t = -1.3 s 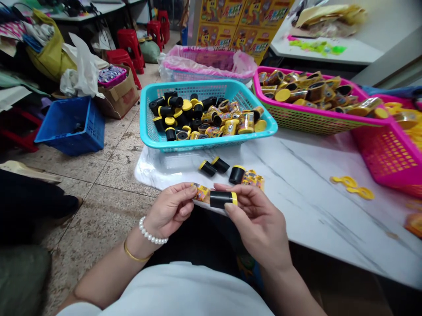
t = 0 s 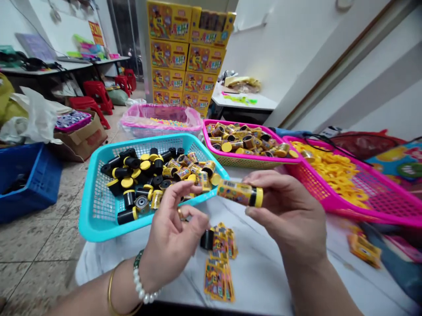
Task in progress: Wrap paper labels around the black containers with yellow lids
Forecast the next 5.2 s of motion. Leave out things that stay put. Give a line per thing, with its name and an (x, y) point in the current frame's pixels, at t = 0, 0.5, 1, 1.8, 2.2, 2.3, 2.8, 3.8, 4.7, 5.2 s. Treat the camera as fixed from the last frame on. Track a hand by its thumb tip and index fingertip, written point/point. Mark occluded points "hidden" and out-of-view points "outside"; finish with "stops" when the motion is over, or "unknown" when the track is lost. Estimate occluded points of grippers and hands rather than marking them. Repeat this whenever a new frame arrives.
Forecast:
black container with yellow lid: (241, 194) (210, 218) (206, 212) (210, 221) (216, 178) (208, 177) stops
yellow printed label: (234, 192) (206, 218) (203, 210) (208, 216) (216, 177) (207, 176) stops
yellow printed label: hidden hidden hidden hidden hidden hidden (223, 244) (192, 251) (188, 247) (205, 238)
black container with yellow lid: (173, 242) (173, 242) (173, 242) (173, 242) (173, 242) (175, 238) (170, 225) stops
left hand: (208, 210)/(196, 185) (224, 230)/(219, 211) (222, 229)/(216, 211) (213, 214)/(207, 221) (186, 226)/(180, 215) (182, 236)/(174, 227) (204, 273)/(204, 264) (183, 252)/(177, 242) (175, 240)/(180, 249) (177, 254)/(180, 252)
right hand: (240, 210)/(250, 190) (222, 221)/(221, 217) (212, 236)/(221, 218) (215, 238)/(214, 228) (220, 199)/(214, 190) (218, 196)/(211, 187) (217, 229)/(222, 231) (193, 249)/(203, 263) (208, 249)/(209, 248) (207, 225)/(208, 241)

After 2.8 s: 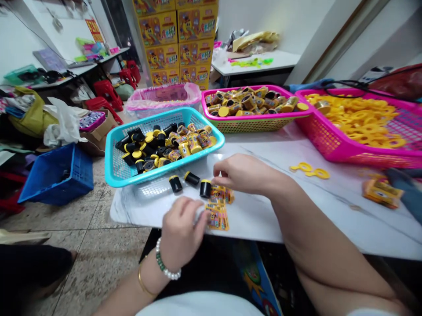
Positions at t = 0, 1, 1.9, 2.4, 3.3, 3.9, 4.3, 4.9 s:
yellow printed label: (220, 192) (186, 187) (187, 194) (196, 178) (181, 187) (174, 191) (166, 189) (171, 192)
left hand: (200, 209)/(201, 204) (179, 189)/(174, 184) (176, 188)/(182, 197) (169, 183)/(178, 191) (165, 190)/(162, 185) (175, 193)/(175, 194) (163, 188)/(166, 192) (169, 189)/(170, 192)
right hand: (213, 181)/(218, 183) (183, 183)/(195, 196) (203, 193)/(206, 193) (193, 165)/(201, 184) (183, 187)/(184, 197) (178, 193)/(182, 201) (190, 176)/(197, 177) (187, 182)/(177, 163)

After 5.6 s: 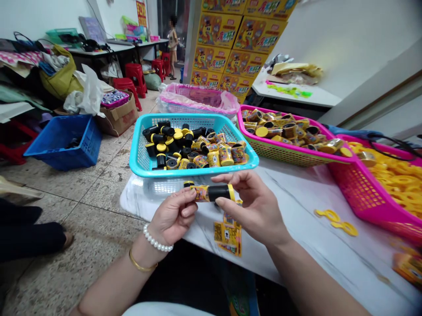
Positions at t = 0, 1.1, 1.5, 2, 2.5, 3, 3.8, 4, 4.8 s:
black container with yellow lid: (221, 193) (200, 201) (201, 198) (200, 195) (199, 202) (201, 203) (195, 202) (197, 199) (195, 194)
yellow printed label: (200, 193) (196, 200) (199, 198) (198, 194) (197, 201) (200, 201) (195, 200) (197, 198) (193, 193)
left hand: (201, 193)/(193, 194) (207, 198)/(208, 191) (207, 201)/(206, 193) (213, 199)/(208, 191) (198, 192)/(198, 207) (198, 191)/(197, 203) (191, 184)/(199, 212) (195, 185)/(196, 201) (200, 189)/(200, 193)
right hand: (215, 197)/(230, 188) (212, 207)/(209, 200) (211, 206)/(211, 201) (206, 204)/(214, 196) (205, 205)/(203, 201) (204, 209)/(202, 201) (201, 212)/(199, 211) (202, 212)/(201, 204) (203, 202)/(199, 192)

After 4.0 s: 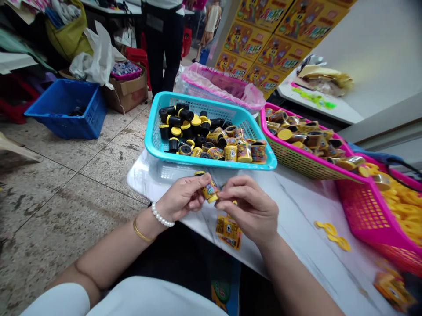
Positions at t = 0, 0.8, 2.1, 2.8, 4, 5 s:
black container with yellow lid: (210, 190) (206, 184) hidden (191, 141) stops
yellow printed label: (209, 189) (204, 183) hidden (191, 141) stops
yellow printed label: hidden hidden hidden hidden (231, 191) (217, 200)
left hand: (216, 175)/(209, 191) (219, 180)/(213, 184) (234, 229)/(233, 230) (222, 208)/(222, 214) (208, 202)/(214, 193) (216, 195)/(207, 197)
right hand: (215, 203)/(218, 195) (216, 193)/(214, 183) (275, 169)/(269, 163) (259, 181)/(253, 182) (229, 190)/(229, 203) (219, 196)/(220, 215)

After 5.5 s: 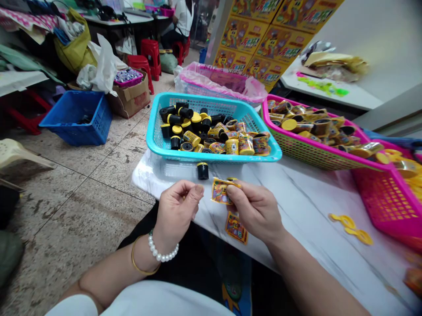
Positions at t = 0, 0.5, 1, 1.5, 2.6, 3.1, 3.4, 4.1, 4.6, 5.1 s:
black container with yellow lid: (233, 181) (233, 181) (233, 181) (233, 181) (240, 171) (229, 178) (226, 186) (231, 186) (226, 187) (225, 184)
yellow printed label: (223, 191) (214, 200) (214, 194) (214, 192) (210, 179) (208, 177) (208, 180) stops
left hand: (204, 184)/(202, 198) (214, 192)/(206, 195) (205, 188)/(202, 191) (213, 194)/(205, 196) (212, 177)/(200, 180) (210, 173)/(201, 179) (209, 173)/(203, 181) (211, 175)/(204, 181) (212, 177)/(203, 184) (209, 177)/(204, 185)
right hand: (225, 185)/(231, 210) (217, 192)/(223, 214) (212, 191)/(214, 200) (212, 192)/(215, 198) (239, 176)/(237, 160) (231, 180)/(230, 171) (227, 193)/(228, 182) (233, 187)/(232, 179) (227, 184)/(230, 184) (227, 188)/(226, 182)

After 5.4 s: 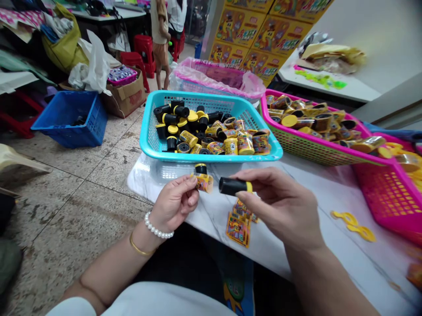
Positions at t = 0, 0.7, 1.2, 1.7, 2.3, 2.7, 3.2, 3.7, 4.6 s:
black container with yellow lid: (235, 187) (224, 188) (225, 191) (215, 192) (215, 183) (208, 185) (208, 183) (203, 183) (208, 194)
yellow printed label: (204, 183) (205, 184) (208, 185) (196, 189) (211, 180) (206, 183) (206, 182) (201, 183) (207, 193)
left hand: (203, 179)/(196, 186) (205, 179)/(201, 187) (206, 186)/(204, 184) (212, 199)/(207, 184) (230, 189)/(223, 178) (220, 186)/(216, 179) (224, 184)/(216, 180) (218, 176)/(210, 183) (213, 175)/(213, 186)
right hand: (235, 190)/(238, 179) (223, 192)/(226, 186) (226, 194)/(228, 190) (218, 201)/(216, 183) (223, 190)/(225, 183) (217, 191)/(217, 182) (211, 191)/(217, 187) (207, 192)/(214, 184) (206, 208)/(200, 205)

